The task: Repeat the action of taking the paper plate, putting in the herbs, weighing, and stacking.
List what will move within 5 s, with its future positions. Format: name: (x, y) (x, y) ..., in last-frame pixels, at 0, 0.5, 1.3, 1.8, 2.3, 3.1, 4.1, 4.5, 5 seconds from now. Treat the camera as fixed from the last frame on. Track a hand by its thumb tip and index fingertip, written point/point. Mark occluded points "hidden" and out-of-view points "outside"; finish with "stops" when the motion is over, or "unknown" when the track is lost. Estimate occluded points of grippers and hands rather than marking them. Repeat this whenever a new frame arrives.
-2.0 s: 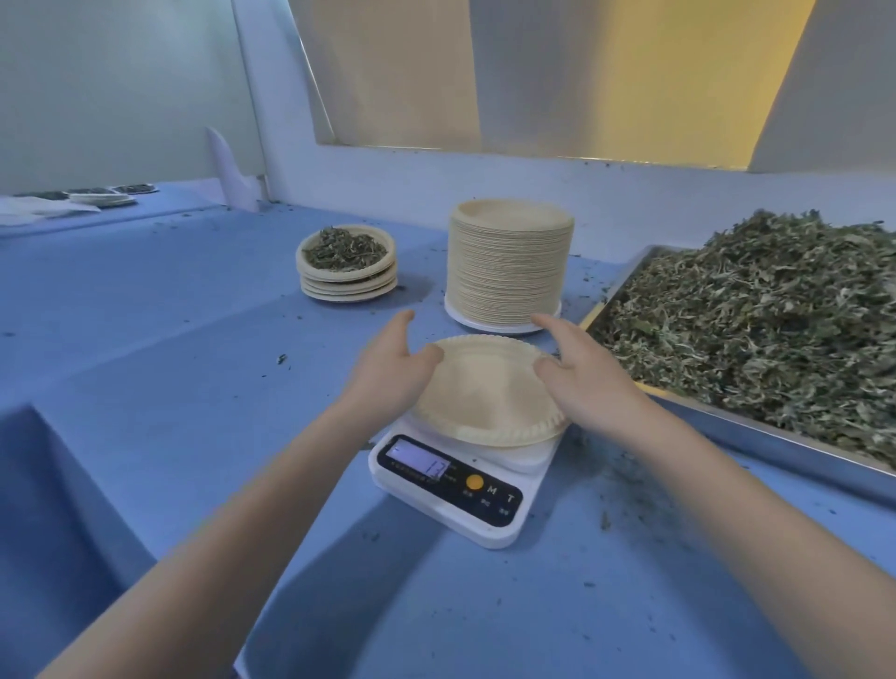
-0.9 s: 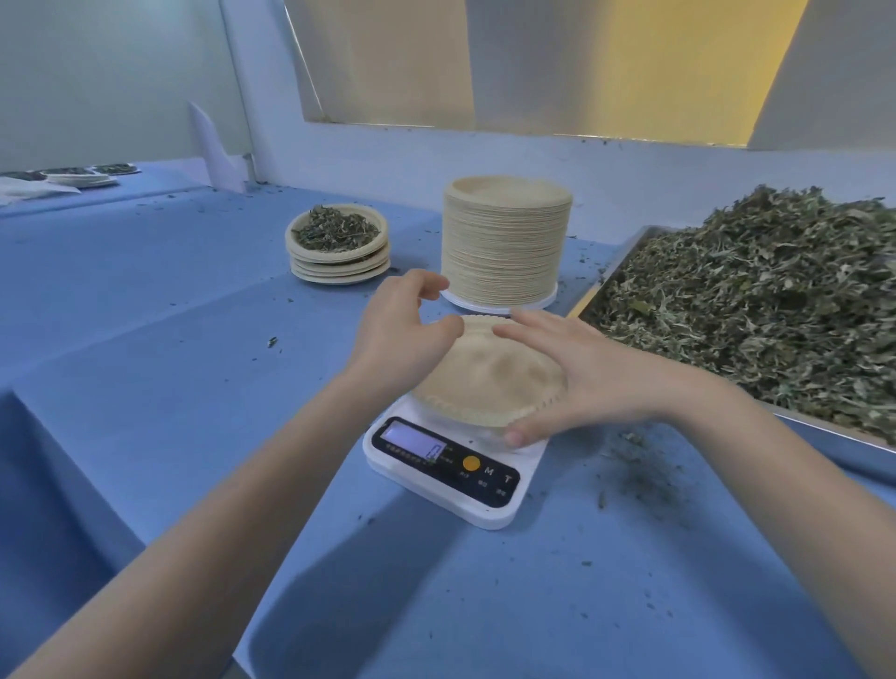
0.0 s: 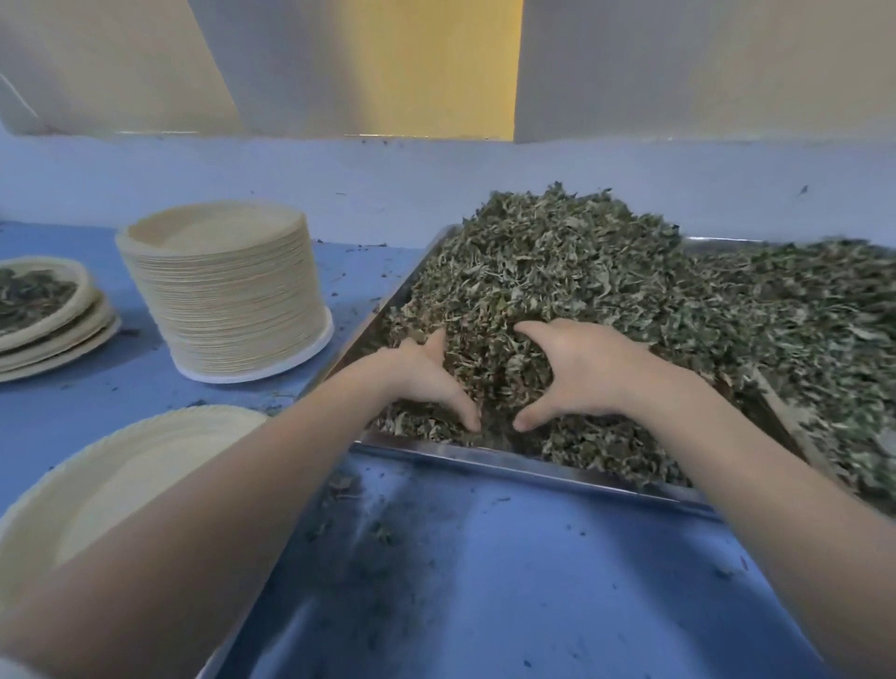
handful of dried herbs: (493, 378) (454, 394) (325, 280) (113, 472) (104, 526) stops
left hand: (484, 423)/(443, 327) (435, 443)/(434, 357) (330, 319)/(345, 256) (107, 464)/(150, 379) (96, 383)/(130, 322) (116, 454)/(159, 426) (64, 401)/(98, 367) (73, 419)/(88, 392) (30, 458)/(86, 421)
right hand: (507, 431)/(508, 314) (462, 451)/(446, 345) (331, 323)/(319, 218) (87, 469)/(109, 374) (77, 387)/(111, 323) (107, 402)/(151, 338) (32, 470)/(64, 422) (97, 453)/(93, 449) (113, 465)/(64, 471)

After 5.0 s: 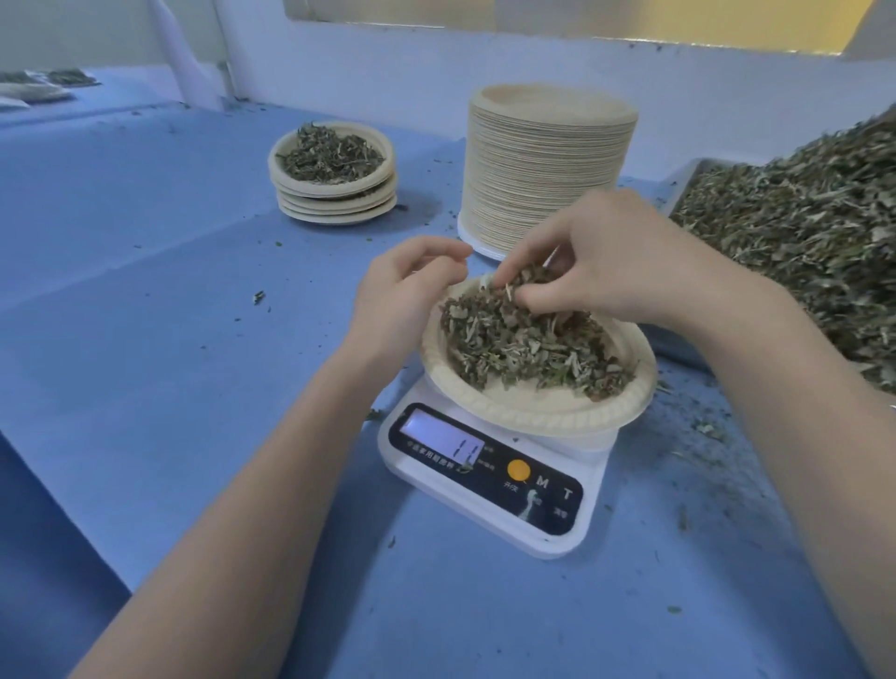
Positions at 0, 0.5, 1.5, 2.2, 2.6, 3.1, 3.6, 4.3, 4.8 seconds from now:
beige paper plate: (539, 358) (539, 358) (539, 358) (531, 340) (386, 155) (332, 153) stops
beige paper plate: (553, 106) (553, 106) (553, 106) (553, 106) (553, 106) (553, 106) (553, 106) (553, 95) (564, 77)
handful of dried herbs: (532, 343) (532, 343) (532, 343) (535, 328) (380, 137) (329, 143) (333, 142) (326, 146) (326, 146)
pinch of dried herbs: (535, 290) (545, 230) hidden hidden hidden hidden hidden hidden hidden
left hand: (468, 269)/(481, 254) (457, 265)/(475, 255) (466, 275)/(479, 256) (483, 279)/(448, 254) (323, 123)/(316, 116) (293, 150)/(283, 148) (296, 137)/(257, 113) (511, 98)/(481, 81) (487, 76)/(499, 81)
right hand: (518, 294)/(490, 287) (536, 215)/(523, 194) (622, 248)/(607, 244) (613, 446)/(560, 247) (432, 212)/(438, 107) (382, 166)/(391, 141) (384, 157)/(399, 115) (583, 92)/(590, 96) (623, 87)/(611, 73)

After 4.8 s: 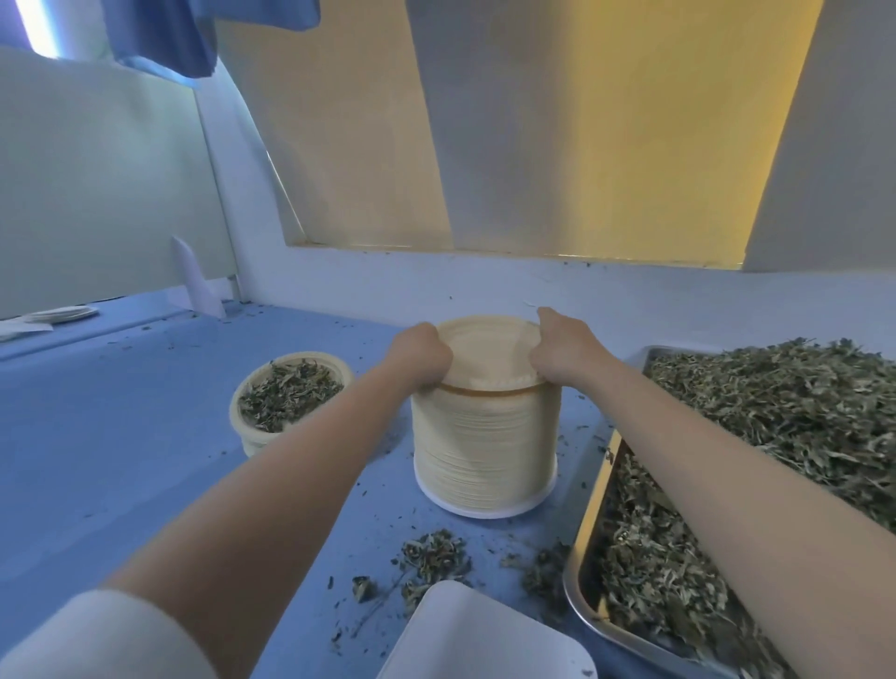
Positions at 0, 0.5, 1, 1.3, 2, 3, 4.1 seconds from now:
beige paper plate: (487, 354) (493, 434) outside outside outside stops
handful of dried herbs: hidden hidden hidden hidden hidden (697, 560) (512, 504)
left hand: (422, 349)/(431, 357) (377, 402)/(418, 379) (361, 663)/(370, 550) (393, 609)/(365, 513) (426, 621)/(412, 523) (716, 645)/(686, 537) (498, 641)/(510, 602)
right hand: (544, 348)/(535, 329) (584, 406)/(562, 325) (564, 673)/(536, 544) (534, 615)/(534, 516) (467, 632)/(458, 539) (725, 661)/(751, 639) (513, 633)/(493, 575)

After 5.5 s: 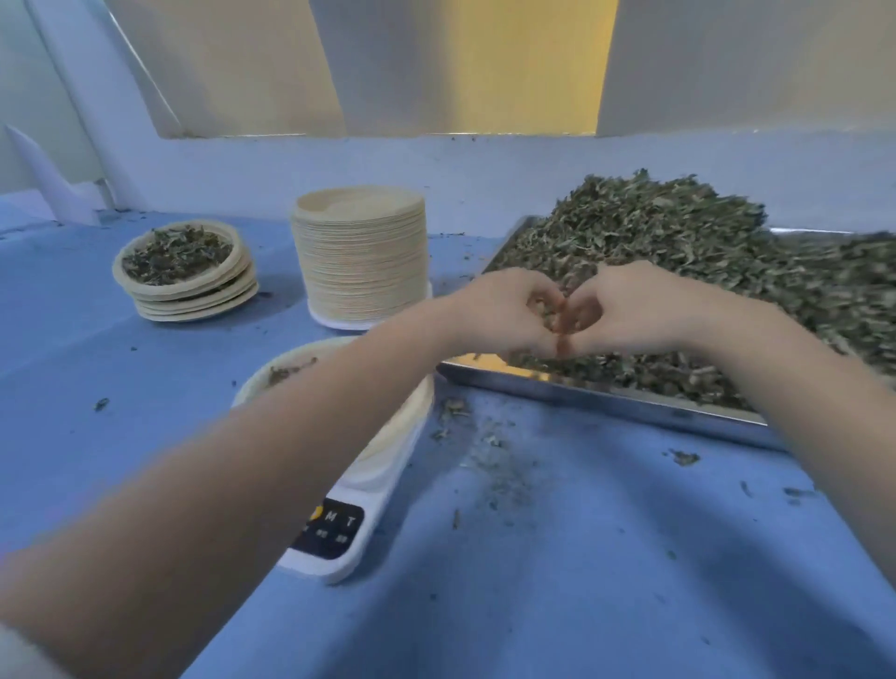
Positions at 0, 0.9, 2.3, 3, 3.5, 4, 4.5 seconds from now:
beige paper plate: (301, 381) (301, 381) (301, 381) (252, 336) (88, 359) (92, 361) (98, 354)
handful of dried herbs: (290, 372) (290, 372) (290, 372) (246, 328) (76, 355) (77, 354) (52, 351)
left hand: (554, 349)/(569, 310) (497, 288)/(502, 254) (269, 332)/(310, 319) (170, 313)/(187, 319) outside/(15, 377) (8, 352)/outside (249, 211)/(253, 205)
right hand: (544, 354)/(553, 343) (544, 264)/(539, 258) (326, 325)/(332, 325) (278, 384)/(280, 254) (142, 370)/(130, 322) (143, 345)/(144, 318) (254, 228)/(249, 220)

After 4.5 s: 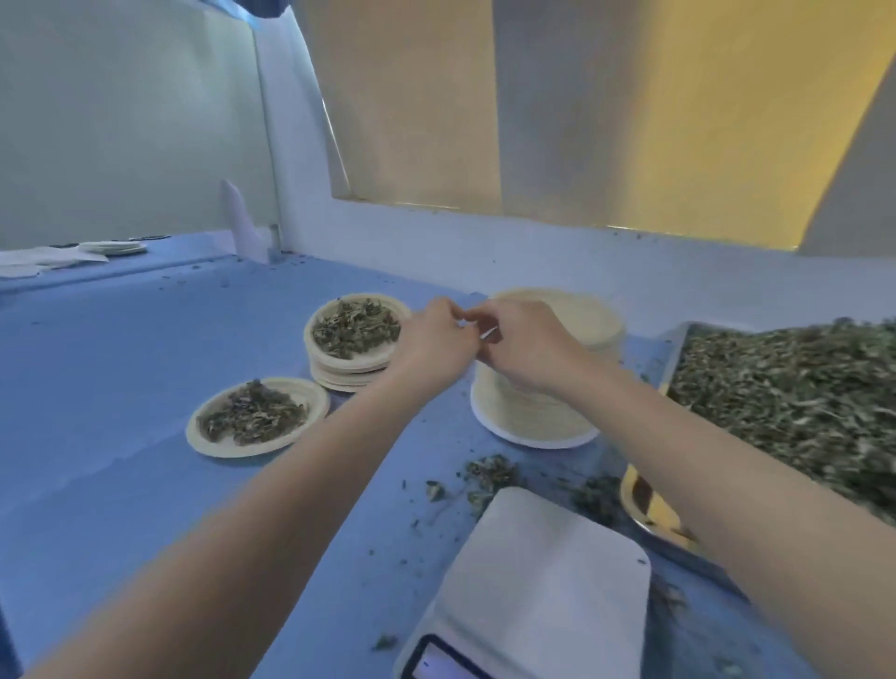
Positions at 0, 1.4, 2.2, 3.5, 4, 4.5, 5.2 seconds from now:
beige paper plate: (560, 314) (560, 487) (547, 556) (566, 566) stops
handful of dried herbs: hidden hidden hidden hidden outside outside (750, 447)
left hand: (465, 323)/(463, 312) (451, 482)/(465, 485) (440, 502)/(440, 491) (868, 519)/(841, 447) outside/(864, 374) (876, 511)/(888, 392) (734, 508)/(723, 433)
right hand: (469, 342)/(459, 328) (638, 475)/(608, 424) (603, 507)/(603, 461) outside outside outside (746, 476)/(724, 427)

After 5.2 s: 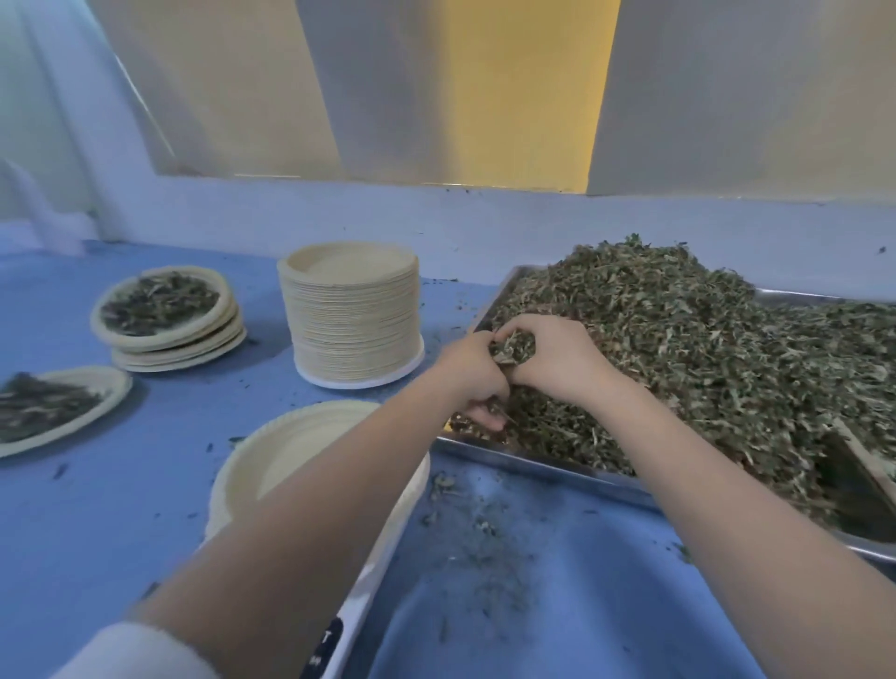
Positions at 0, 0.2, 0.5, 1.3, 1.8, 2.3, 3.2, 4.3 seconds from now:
beige paper plate: (301, 469) (301, 469) (301, 469) (301, 469) (301, 469) (307, 472) (4, 395) outside
handful of dried herbs: (512, 350) (498, 315) (361, 341) (320, 468) (320, 468) (306, 456) (4, 387) outside
left hand: (499, 401)/(499, 344) (477, 369)/(490, 336) (346, 399)/(367, 365) (276, 406)/(307, 392) (305, 394)/(330, 383) (262, 408)/(268, 415) outside (320, 246)/(317, 228)
right hand: (506, 373)/(491, 336) (482, 338)/(474, 297) (348, 361)/(336, 308) (304, 409)/(295, 388) (324, 400)/(317, 381) (353, 569)/(337, 378) (78, 414)/(73, 349) (349, 259)/(338, 238)

